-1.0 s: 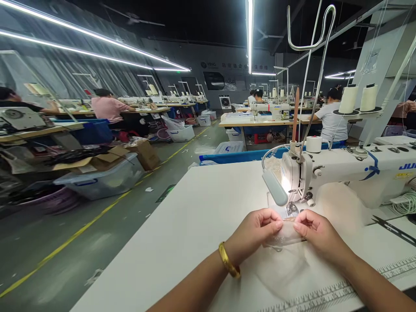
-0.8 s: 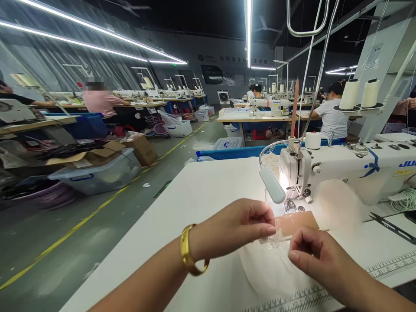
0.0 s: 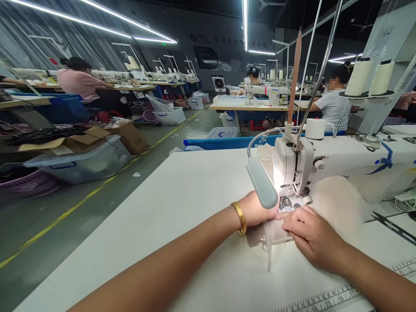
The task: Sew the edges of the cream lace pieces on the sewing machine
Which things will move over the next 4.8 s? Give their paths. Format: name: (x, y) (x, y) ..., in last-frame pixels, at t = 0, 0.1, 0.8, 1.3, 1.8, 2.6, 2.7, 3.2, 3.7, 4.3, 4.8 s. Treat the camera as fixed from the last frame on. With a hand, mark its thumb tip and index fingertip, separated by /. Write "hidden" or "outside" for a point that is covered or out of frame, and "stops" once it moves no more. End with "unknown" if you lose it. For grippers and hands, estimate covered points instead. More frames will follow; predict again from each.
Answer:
small sheer cream lace piece: (273, 231) (272, 229) (277, 228) (278, 229) (278, 229) (280, 228) stops
left hand: (279, 216)/(273, 213) (271, 207)/(270, 210) (280, 228)/(279, 226) (275, 227)/(278, 226) (275, 226)/(278, 226) (275, 228)/(277, 225) (276, 229)/(276, 226) (276, 224)/(281, 231) unknown
right hand: (296, 229)/(283, 233) (298, 231)/(283, 233) (301, 236)/(277, 235) (302, 235)/(290, 242) (302, 242)/(287, 249) (303, 245)/(282, 245) (303, 244)/(281, 244) (303, 244)/(283, 246) (303, 244)/(284, 248) (304, 241)/(294, 246) (303, 240)/(292, 246)

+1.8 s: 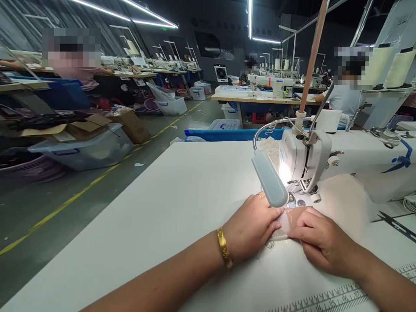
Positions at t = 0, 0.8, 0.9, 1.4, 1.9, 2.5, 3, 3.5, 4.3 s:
small sheer cream lace piece: (281, 225) (283, 224) (283, 224) (284, 224) (284, 225) (286, 224) (286, 224) (280, 226) (286, 240)
right hand: (306, 240)/(291, 247) (307, 242)/(286, 241) (307, 242)/(285, 241) (307, 241)/(287, 242) (307, 242)/(288, 245) (309, 238)/(298, 244) (307, 238)/(296, 243) (303, 237)/(295, 241) (290, 246)/(293, 244)

